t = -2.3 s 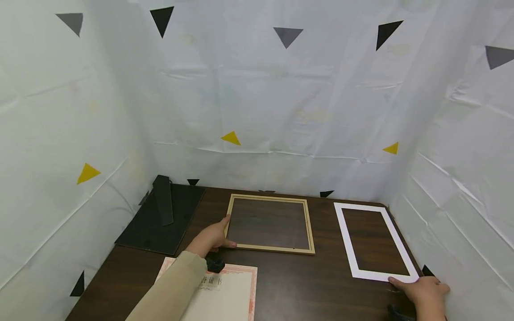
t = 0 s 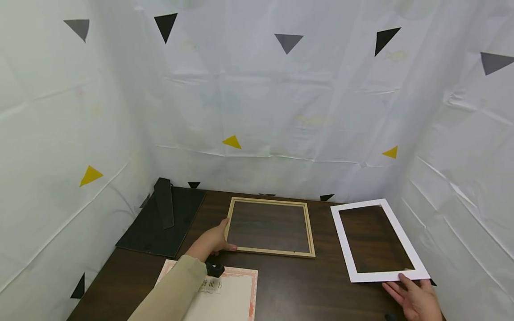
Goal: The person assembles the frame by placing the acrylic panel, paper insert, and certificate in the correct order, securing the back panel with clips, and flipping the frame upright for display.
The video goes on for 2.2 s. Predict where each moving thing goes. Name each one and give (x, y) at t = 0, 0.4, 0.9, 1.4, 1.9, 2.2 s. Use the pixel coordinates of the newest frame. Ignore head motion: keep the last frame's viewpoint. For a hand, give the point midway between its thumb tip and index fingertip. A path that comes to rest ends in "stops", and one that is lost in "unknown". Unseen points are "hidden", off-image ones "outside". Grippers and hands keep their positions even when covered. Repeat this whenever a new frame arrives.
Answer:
white paper mat insert: (376, 239) (379, 240) (374, 240) (367, 234) (382, 224) hidden

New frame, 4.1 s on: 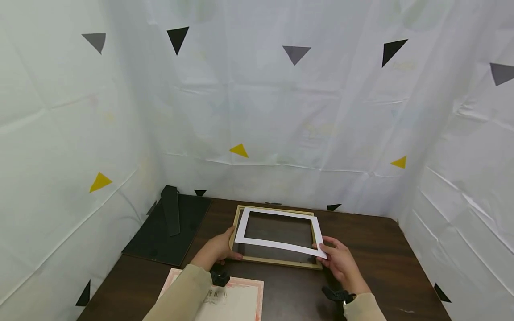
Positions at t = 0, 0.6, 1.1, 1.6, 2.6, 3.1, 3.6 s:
right hand: (320, 237) (313, 237) (314, 242) (312, 244) stops

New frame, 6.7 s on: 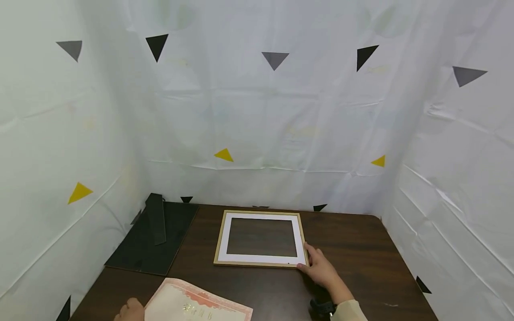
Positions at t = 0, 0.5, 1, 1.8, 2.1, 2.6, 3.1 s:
clear acrylic panel: (262, 237) (262, 237) (262, 237) (277, 241) (281, 242) (264, 254) (258, 250)
white paper mat insert: (262, 238) (262, 238) (262, 238) (271, 242) (280, 244) (257, 246) (257, 246)
red-bordered certificate: hidden hidden hidden (214, 260) (223, 244) (230, 225) (236, 221)

